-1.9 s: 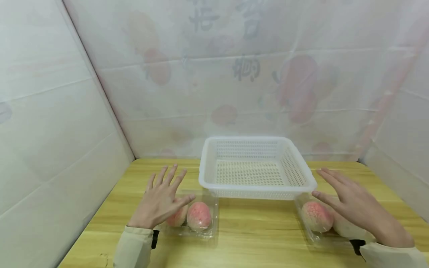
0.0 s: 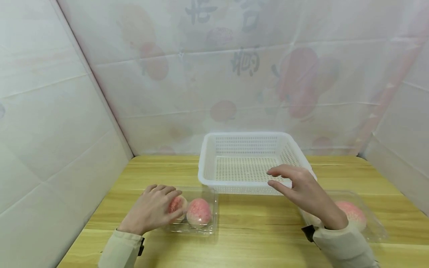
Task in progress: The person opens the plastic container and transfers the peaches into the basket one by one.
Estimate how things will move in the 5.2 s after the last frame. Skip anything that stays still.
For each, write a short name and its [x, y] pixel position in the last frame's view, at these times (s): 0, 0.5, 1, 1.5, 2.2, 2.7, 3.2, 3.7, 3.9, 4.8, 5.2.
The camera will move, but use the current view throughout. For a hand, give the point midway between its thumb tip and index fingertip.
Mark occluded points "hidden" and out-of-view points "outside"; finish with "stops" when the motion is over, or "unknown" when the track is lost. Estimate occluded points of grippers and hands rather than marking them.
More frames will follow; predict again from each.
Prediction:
left hand: [189, 203] [189, 206] [187, 209] [186, 212] [185, 216] [182, 217] [182, 218] [182, 220] [182, 220] [180, 218] [180, 218]
right hand: [275, 181] [263, 187] [242, 195] [230, 202] [214, 213] [208, 220] [204, 226] [201, 223] [201, 222] [200, 215] [199, 213]

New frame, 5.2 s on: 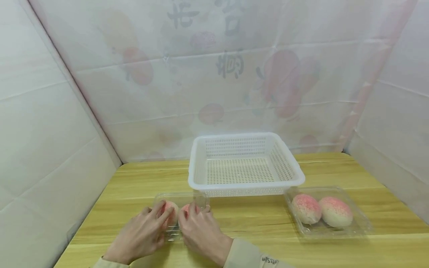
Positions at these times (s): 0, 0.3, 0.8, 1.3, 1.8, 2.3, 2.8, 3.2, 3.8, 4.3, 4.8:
left hand: [171, 225] [171, 223] [171, 223] [171, 222] [173, 220] [172, 221] [171, 221] [171, 222] [162, 223] [160, 214] [155, 199]
right hand: [191, 219] [192, 217] [191, 220] [192, 222] [198, 215] [201, 215] [199, 216] [198, 217] [200, 215] [200, 212] [199, 200]

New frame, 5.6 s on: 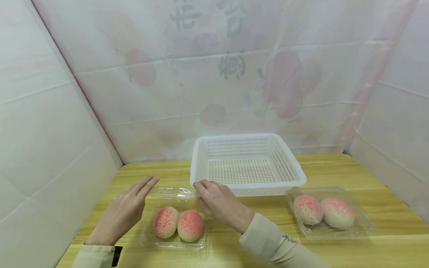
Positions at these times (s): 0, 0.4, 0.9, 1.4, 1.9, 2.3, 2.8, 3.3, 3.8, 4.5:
left hand: [154, 190] [143, 196] [155, 218] [163, 224] [162, 226] [162, 226] [162, 228] stops
right hand: [203, 194] [204, 193] [207, 194] [211, 196] [216, 206] [211, 215] [200, 224] [195, 224] [192, 224] [188, 229]

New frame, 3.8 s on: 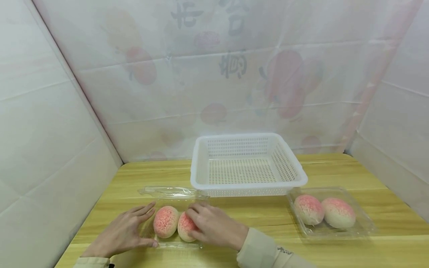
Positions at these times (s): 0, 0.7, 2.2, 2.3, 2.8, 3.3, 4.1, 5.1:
pink and cream peach: [190, 226] [190, 226] [192, 222] [191, 223] [193, 223] [200, 223] [208, 226] [220, 208]
right hand: [193, 224] [189, 229] [194, 223] [194, 223] [196, 225] [202, 226] [210, 227] [224, 209]

